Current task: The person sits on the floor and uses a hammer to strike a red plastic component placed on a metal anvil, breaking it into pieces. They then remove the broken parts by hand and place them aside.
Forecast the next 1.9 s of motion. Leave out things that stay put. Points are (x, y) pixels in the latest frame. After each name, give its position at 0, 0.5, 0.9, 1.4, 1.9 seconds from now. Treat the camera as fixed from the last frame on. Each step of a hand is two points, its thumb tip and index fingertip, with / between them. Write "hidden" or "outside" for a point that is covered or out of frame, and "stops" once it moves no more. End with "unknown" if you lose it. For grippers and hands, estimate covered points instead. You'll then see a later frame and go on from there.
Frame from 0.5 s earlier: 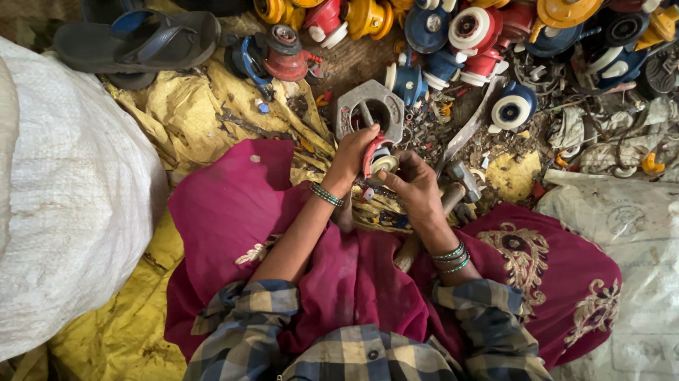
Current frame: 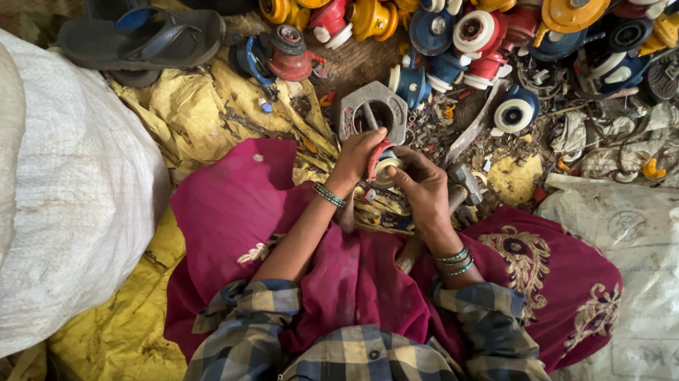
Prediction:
red plastic component: (377, 157) (375, 158) (385, 168) (376, 154) (378, 159)
round cream disc with dark rim: (387, 170) (390, 173) (399, 181) (381, 183) (369, 195)
left hand: (381, 131)/(385, 149) (384, 132)/(386, 152) (395, 146)/(397, 164) (385, 134)/(389, 151) (385, 137)/(388, 152)
right hand: (391, 171)/(395, 150) (389, 176)/(398, 165) (408, 174)/(411, 166) (395, 182)/(394, 162) (378, 185)/(378, 170)

